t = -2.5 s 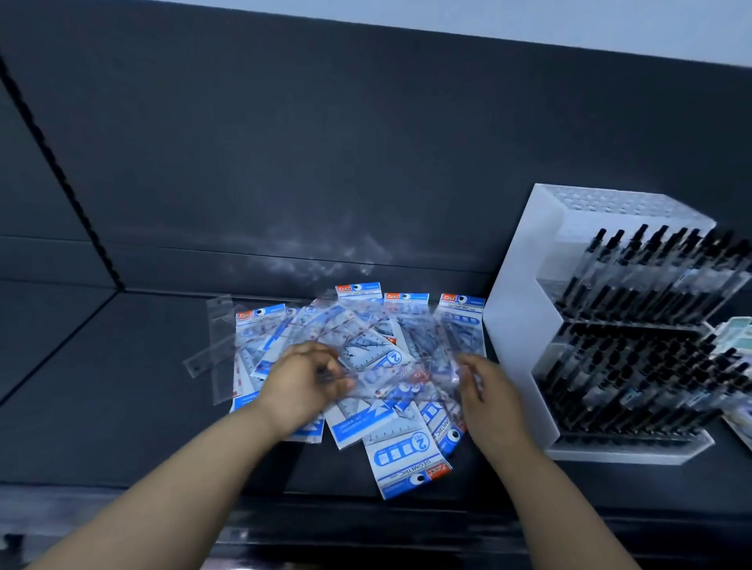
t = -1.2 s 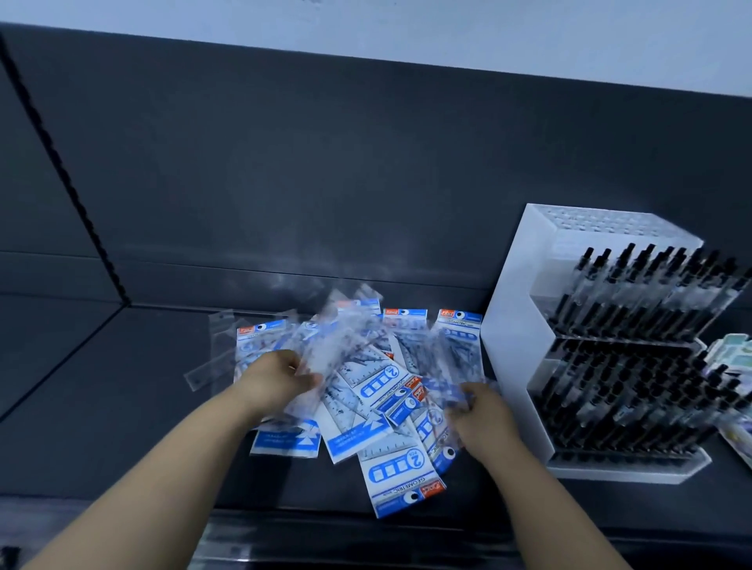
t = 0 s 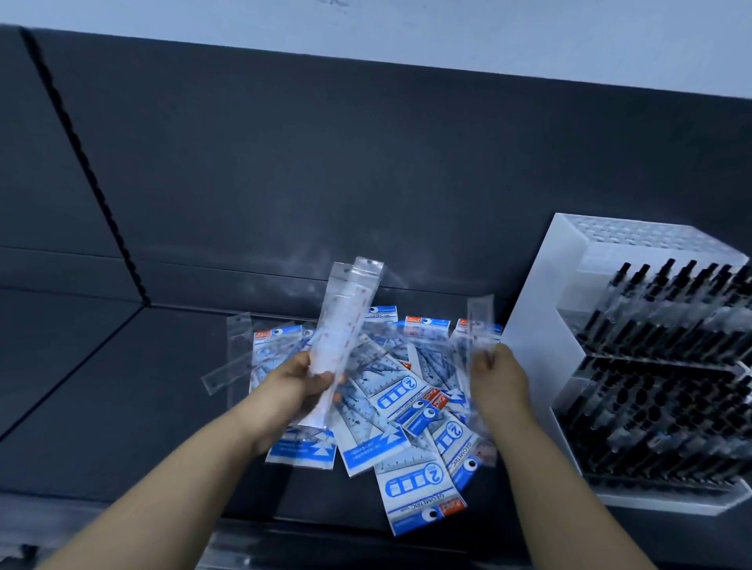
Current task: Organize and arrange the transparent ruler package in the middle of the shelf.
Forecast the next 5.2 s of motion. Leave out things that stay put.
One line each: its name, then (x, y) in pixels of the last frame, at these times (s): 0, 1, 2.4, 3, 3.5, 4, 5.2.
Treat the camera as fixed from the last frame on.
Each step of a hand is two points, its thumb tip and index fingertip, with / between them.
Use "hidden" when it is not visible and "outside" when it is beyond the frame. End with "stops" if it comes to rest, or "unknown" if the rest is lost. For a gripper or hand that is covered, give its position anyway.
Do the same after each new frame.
bunch of clear ruler packages with red print: (338, 338) (345, 415) (319, 439) (323, 441) (318, 439) (325, 442) (335, 386)
bunch of clear ruler packages with blue print: (479, 358) (359, 350) (410, 349) (424, 352) (410, 343) (396, 308) (418, 303)
left hand: (332, 377)/(340, 361) (289, 391)/(302, 386) (279, 429)/(287, 418) (278, 423)/(295, 410) (273, 419)/(301, 405) (284, 417)/(303, 402) (287, 373)/(300, 369)
right hand: (482, 347)/(474, 360) (385, 349)/(373, 348) (405, 333)/(403, 327) (423, 337)/(427, 323) (407, 351)/(416, 339) (406, 321)/(402, 314) (424, 318)/(422, 312)

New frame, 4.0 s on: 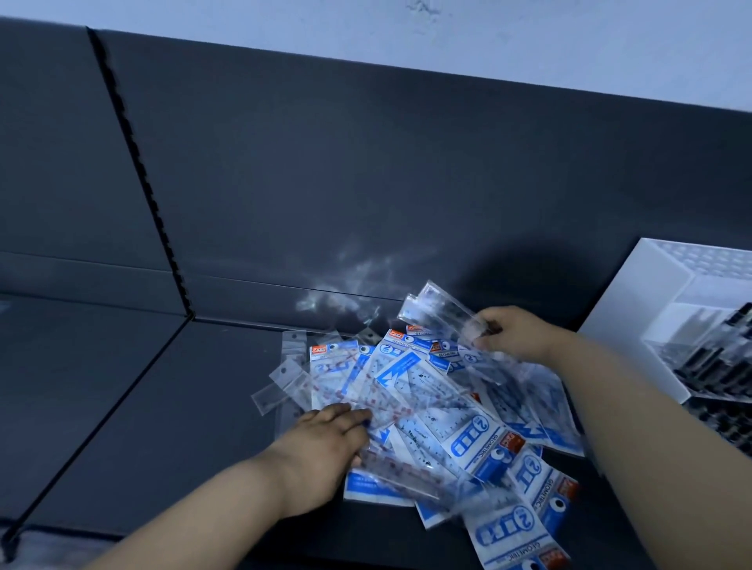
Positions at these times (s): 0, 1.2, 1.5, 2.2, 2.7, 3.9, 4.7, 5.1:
bunch of clear ruler packages with red print: (402, 476) (401, 413) (406, 433) (419, 334) (444, 412) (491, 453) (458, 423) (232, 417)
bunch of clear ruler packages with blue print: (464, 331) (496, 330) (499, 340) (514, 325) (482, 347) (542, 371) (463, 378) (197, 375)
left hand: (360, 449)/(372, 430) (351, 398)/(361, 393) (333, 424)/(359, 407) (376, 362)/(382, 359) (381, 418)/(390, 420) (425, 410)/(453, 403) (391, 414)/(423, 381) (179, 449)/(225, 399)
right hand: (475, 345)/(472, 338) (501, 345)/(501, 340) (502, 356)/(500, 349) (507, 342)/(505, 334) (492, 371)/(482, 369) (553, 395)/(567, 395) (480, 380)/(471, 372) (260, 374)/(241, 379)

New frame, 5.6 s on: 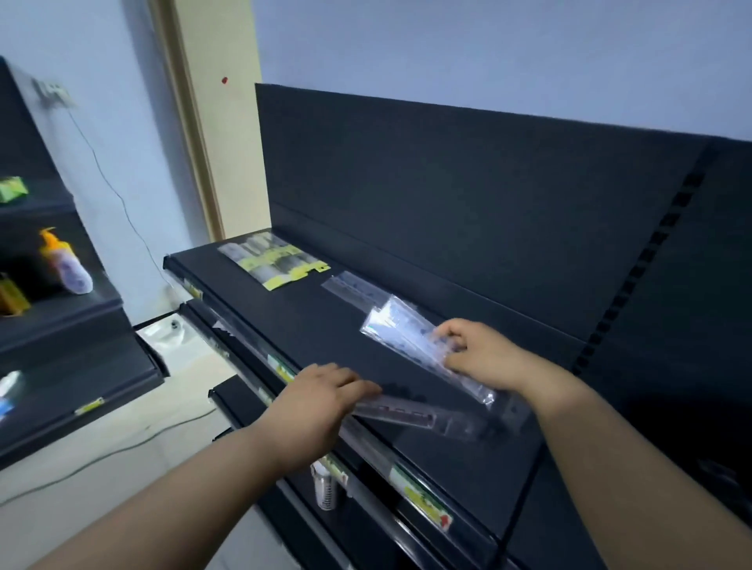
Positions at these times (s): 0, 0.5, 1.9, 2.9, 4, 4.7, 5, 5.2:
bunch of clear ruler packages with red print: (405, 415) (376, 334) (381, 324) stops
bunch of clear ruler packages with blue print: (425, 349) (379, 314) (403, 308) stops
small bunch of clear ruler packages: (735, 550) (735, 550) (735, 550) (735, 550) outside outside outside (735, 488)
left hand: (337, 418)/(378, 392) (329, 320)/(356, 304) outside outside (741, 525)/(741, 524) outside outside (709, 525)/(699, 506)
right hand: (447, 360)/(430, 341) (388, 306)/(379, 299) outside outside outside outside outside outside

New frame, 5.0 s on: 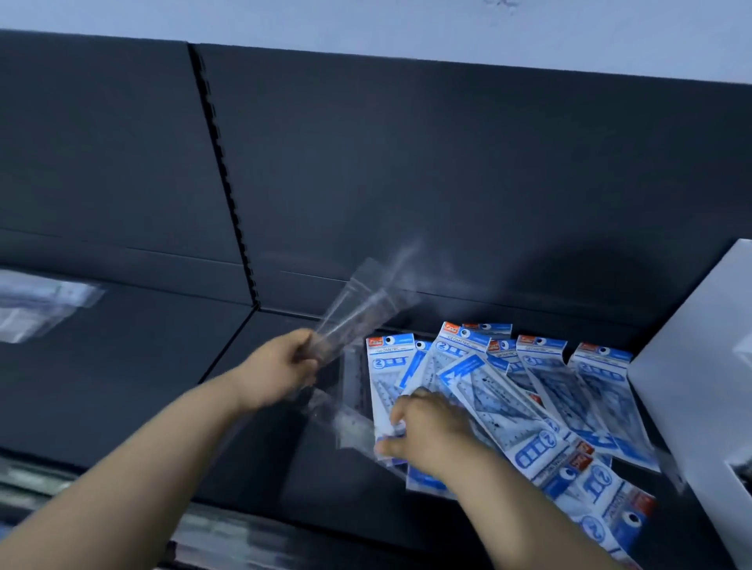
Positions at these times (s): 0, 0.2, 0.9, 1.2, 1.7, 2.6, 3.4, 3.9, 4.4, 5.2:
small bunch of clear ruler packages: (347, 323) (302, 340) (336, 376) (342, 380) (502, 321) (510, 421) (474, 424) (452, 408) (182, 340) outside
left hand: (318, 362)/(324, 358) (289, 376)/(287, 364) (326, 387)/(332, 394) (347, 380)/(345, 385) (439, 364)/(459, 307) (421, 408)/(470, 378) (444, 420)/(448, 362) (416, 410)/(422, 383) (167, 341)/(161, 304) outside
right hand: (377, 437)/(392, 414) (377, 434)/(382, 413) (356, 383)/(359, 370) (336, 383)/(344, 367) (445, 352)/(447, 332) (603, 417)/(621, 416) (507, 443)/(497, 417) (483, 419)/(479, 392) (246, 347)/(234, 325) outside

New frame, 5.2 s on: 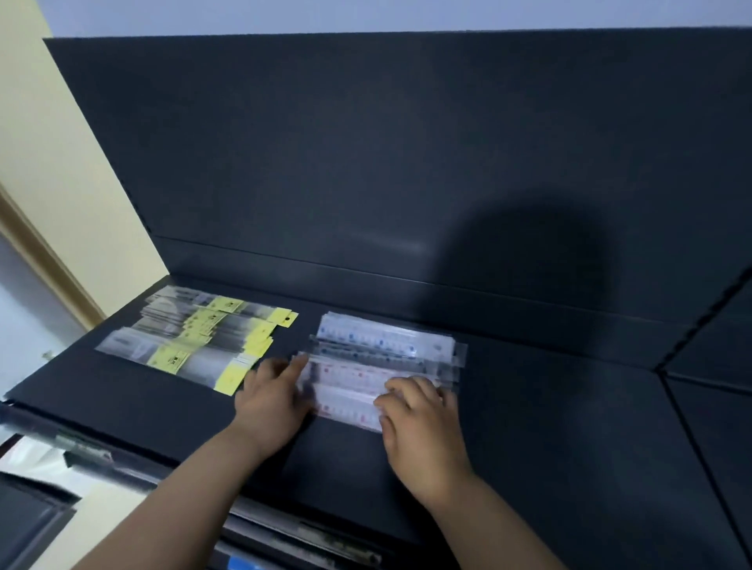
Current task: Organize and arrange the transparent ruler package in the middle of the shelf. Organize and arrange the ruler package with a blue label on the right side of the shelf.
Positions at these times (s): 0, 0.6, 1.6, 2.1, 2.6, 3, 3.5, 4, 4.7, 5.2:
left hand: (311, 389)/(303, 344) (673, 551)/(707, 492) outside outside outside outside outside outside outside outside
right hand: (383, 438)/(375, 421) (682, 545)/(695, 496) outside outside outside outside outside outside outside outside

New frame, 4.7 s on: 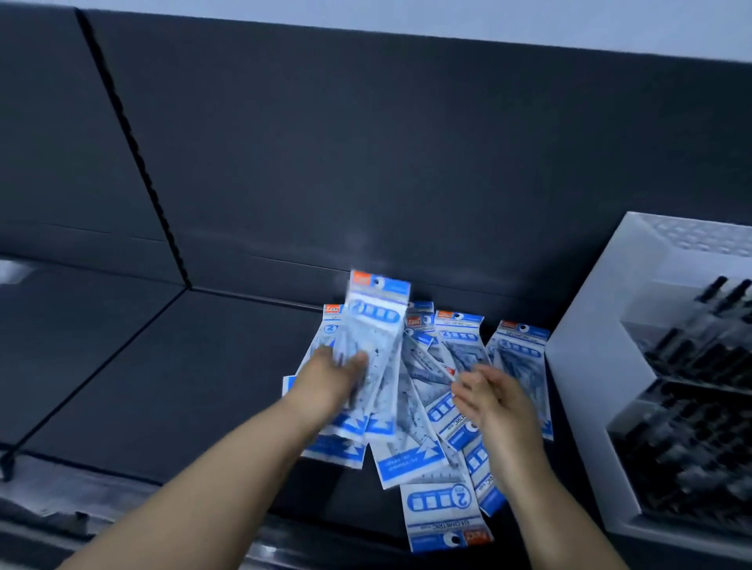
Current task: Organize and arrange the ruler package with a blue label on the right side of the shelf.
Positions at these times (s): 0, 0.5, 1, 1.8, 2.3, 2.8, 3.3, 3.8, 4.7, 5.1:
stack of blue-label ruler set packages: (370, 350) (390, 376) (387, 380) (419, 404) (394, 368) (390, 366) (381, 370) (275, 341) (91, 289) (95, 290)
left hand: (366, 352)/(354, 366) (394, 378)/(372, 380) (352, 380)/(353, 378) (393, 396)/(420, 362) (354, 374)/(335, 332) (361, 392)/(328, 312) (357, 372)/(358, 314) (214, 341)/(216, 297) (119, 289)/(131, 264) (315, 344)/(327, 320)
right hand: (468, 377)/(464, 365) (395, 392)/(389, 373) (444, 423)/(458, 402) (437, 409)/(445, 384) (430, 373)/(431, 361) (428, 382)/(432, 358) (418, 394)/(413, 375) (275, 344)/(281, 341) (170, 292)/(185, 279) (349, 320)/(352, 304)

